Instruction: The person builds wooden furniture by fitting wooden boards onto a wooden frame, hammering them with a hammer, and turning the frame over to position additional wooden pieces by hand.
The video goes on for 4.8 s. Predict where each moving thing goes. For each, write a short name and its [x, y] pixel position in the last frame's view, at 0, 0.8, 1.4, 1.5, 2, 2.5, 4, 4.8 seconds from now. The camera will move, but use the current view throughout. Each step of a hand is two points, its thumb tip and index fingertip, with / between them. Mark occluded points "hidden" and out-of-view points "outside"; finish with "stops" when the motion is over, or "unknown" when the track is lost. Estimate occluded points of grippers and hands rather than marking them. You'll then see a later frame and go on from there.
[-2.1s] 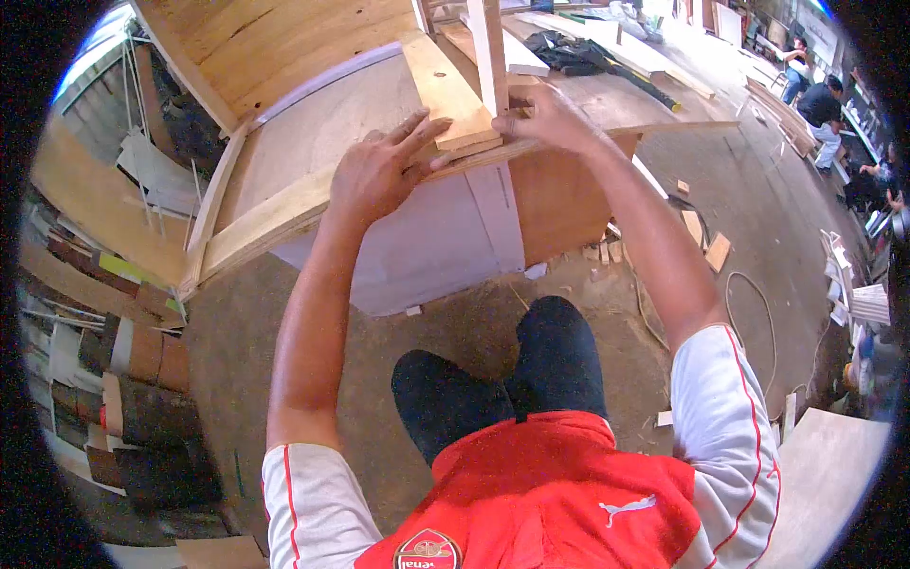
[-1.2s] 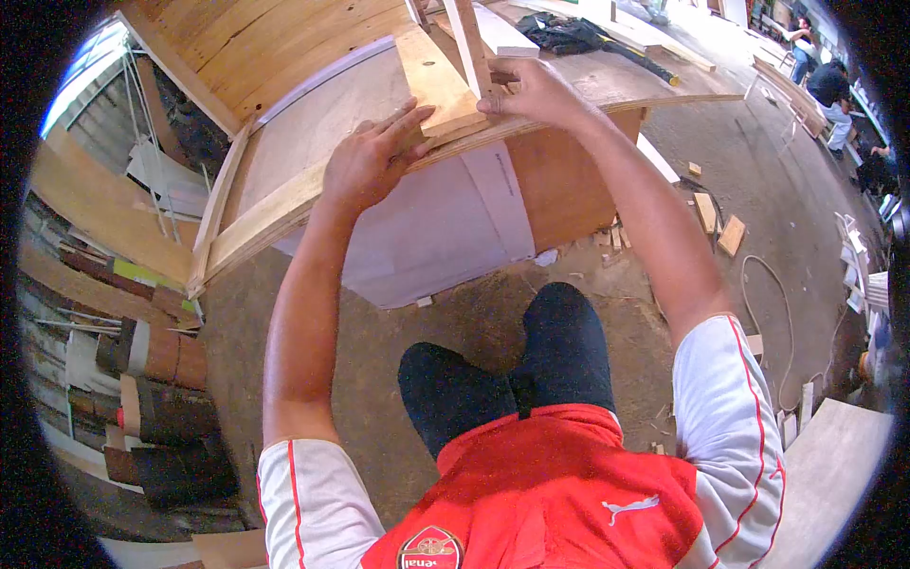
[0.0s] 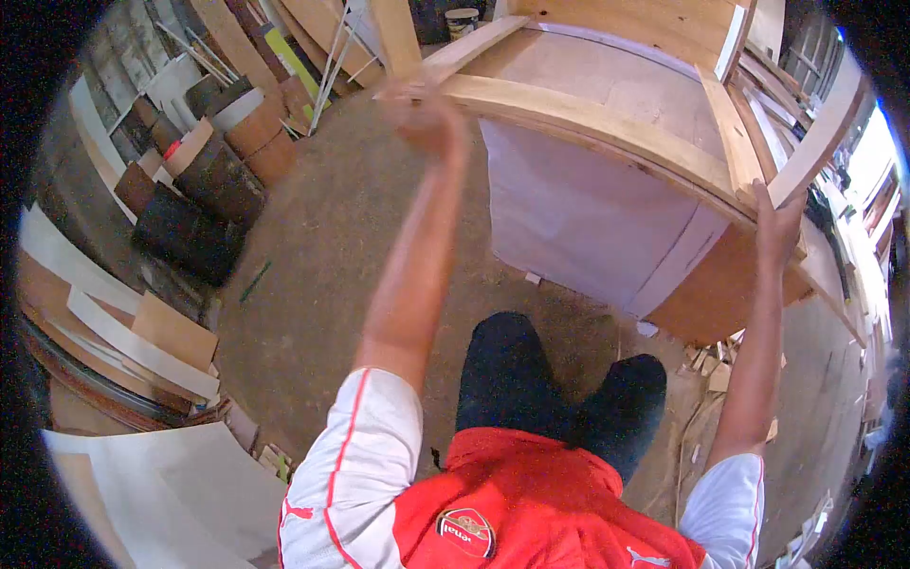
long pale wooden board: [597, 122] [600, 125] [599, 124] [599, 125] [600, 126] [607, 134] [630, 128] [603, 119]
left hand: [448, 74]/[433, 73] [395, 82]/[399, 83] [394, 81]/[396, 76] [394, 79]/[395, 75] [396, 82]/[394, 86] [393, 81]/[394, 81] [417, 93]/[397, 88] [362, 88]/[363, 85]
right hand: [759, 179]/[791, 180] [763, 180]/[786, 182] [763, 179]/[786, 182] [763, 179]/[785, 181] [760, 178]/[783, 180] [749, 196]/[796, 187] [757, 213]/[782, 205] [760, 202]/[797, 193]

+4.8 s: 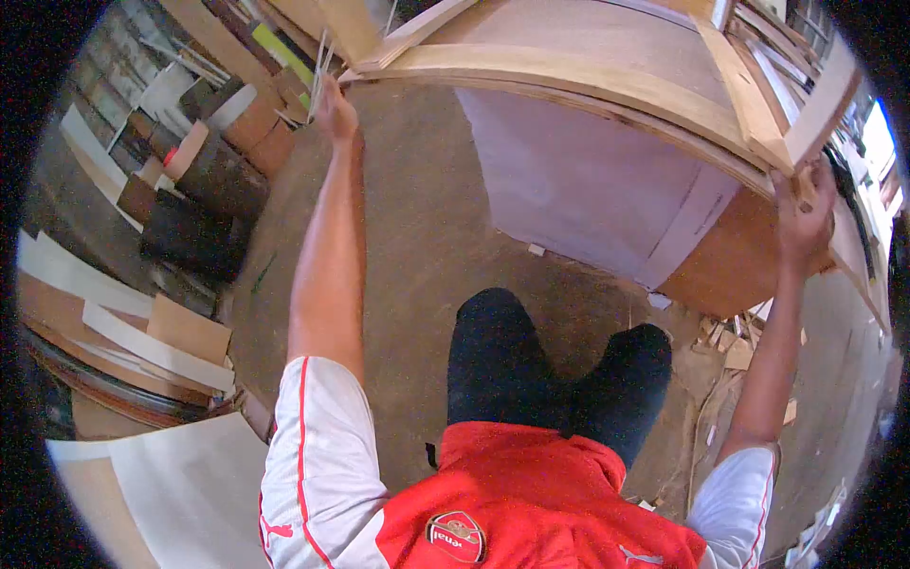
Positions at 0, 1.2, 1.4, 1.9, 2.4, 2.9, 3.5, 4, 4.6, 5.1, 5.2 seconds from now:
long pale wooden board: [586, 77] [552, 71] [559, 72] [567, 78] [571, 93] [593, 122] [584, 111] [631, 120] [609, 136] [627, 143] [625, 141]
wooden furniture frame with plywood panel: [742, 88] [742, 88] [742, 88] [742, 88] [742, 88] [742, 88] [742, 88] [742, 88] [744, 126] stops
left hand: [332, 73]/[336, 70] [346, 24]/[375, 19] [352, 24]/[380, 21] [363, 30]/[387, 29] [370, 62]/[383, 61] [403, 107]/[382, 90] [391, 95]/[384, 94] [380, 99]/[377, 94] [724, 211]/[713, 144] [738, 208]/[723, 163] [738, 208]/[723, 163]
right hand: [776, 169]/[818, 160] [403, 79]/[419, 59] [406, 77]/[424, 57] [425, 82]/[451, 68] [423, 96]/[446, 72] [426, 113]/[449, 81] [439, 110]/[456, 81] [507, 142]/[524, 96] [796, 206]/[800, 193] [781, 206]/[787, 196] [781, 203]/[786, 193]

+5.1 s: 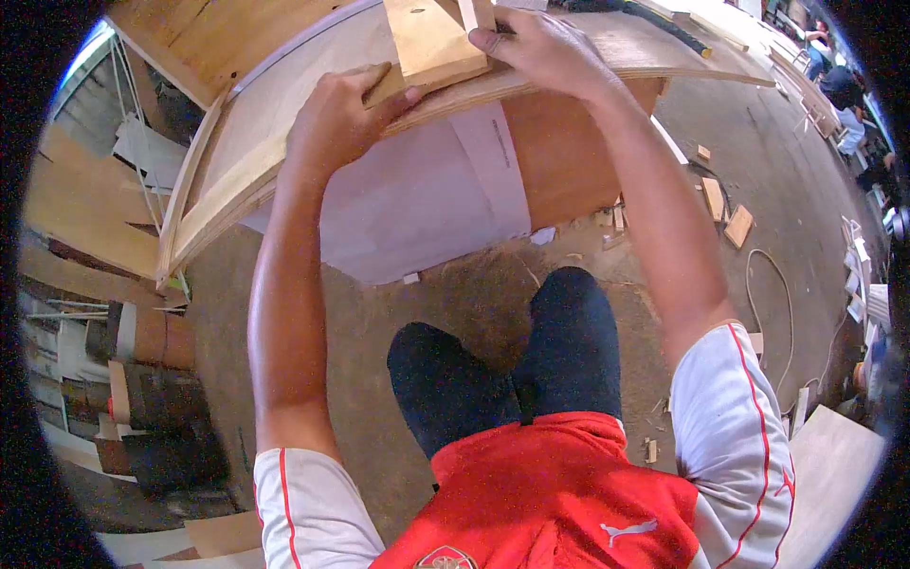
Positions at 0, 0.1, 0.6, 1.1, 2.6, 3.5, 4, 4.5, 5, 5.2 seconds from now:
long pale wooden board: [264, 164] [263, 164] [262, 164] [260, 162] [239, 183] [242, 178] [232, 174] [232, 166] [229, 171] [225, 177]
wooden furniture frame with plywood panel: [424, 24] [423, 24] [424, 24] [420, 22] [404, 21] stops
left hand: [419, 94]/[388, 73] [420, 94]/[389, 73] [434, 105]/[375, 72] [420, 96]/[407, 56] [394, 78]/[395, 75] [221, 197]/[209, 177] [377, 95]/[384, 71] [371, 88]/[379, 71] stops
right hand: [466, 41]/[487, 27] [464, 40]/[483, 26] [468, 39]/[485, 24] [477, 28]/[486, 12] [413, 87]/[415, 67] [423, 84]/[416, 59] [421, 87]/[430, 49] [447, 86]/[482, 45] [450, 109]/[469, 79] [451, 112]/[469, 72]

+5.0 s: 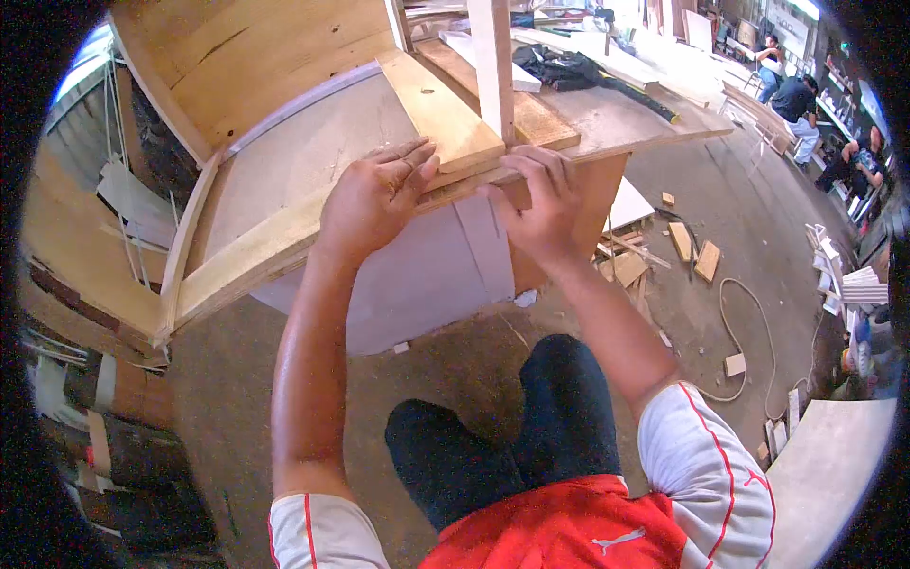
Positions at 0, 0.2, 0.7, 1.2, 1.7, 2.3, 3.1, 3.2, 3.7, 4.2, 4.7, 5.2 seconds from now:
long pale wooden board: [284, 228] [281, 232] [288, 232] [275, 240] [274, 240] [263, 268] [286, 241] [287, 239] [286, 239] [290, 247] [297, 242] [302, 243]
wooden furniture frame with plywood panel: [431, 100] [431, 100] [431, 100] [431, 100] [431, 100] [431, 100] [442, 100] [443, 100] [444, 105] [450, 111] stops
left hand: [430, 168]/[430, 151] [429, 165]/[430, 151] [445, 185]/[434, 155] [427, 185]/[432, 160] [435, 187]/[436, 154] [438, 200]/[420, 164] [471, 203]/[420, 179] [472, 204]/[422, 177] [469, 201]/[425, 174] [470, 194]/[437, 174] [469, 191]/[444, 164] [470, 191]/[443, 160]
right hand: [489, 185]/[509, 161] [491, 188]/[509, 156] [492, 191]/[520, 137] [487, 173]/[497, 139] [482, 168]/[501, 135] [483, 183]/[517, 149] [510, 161]/[539, 119] [512, 164]/[533, 120] [511, 166]/[526, 126] [507, 176]/[523, 136] [511, 171]/[526, 132] [515, 169]/[526, 138]

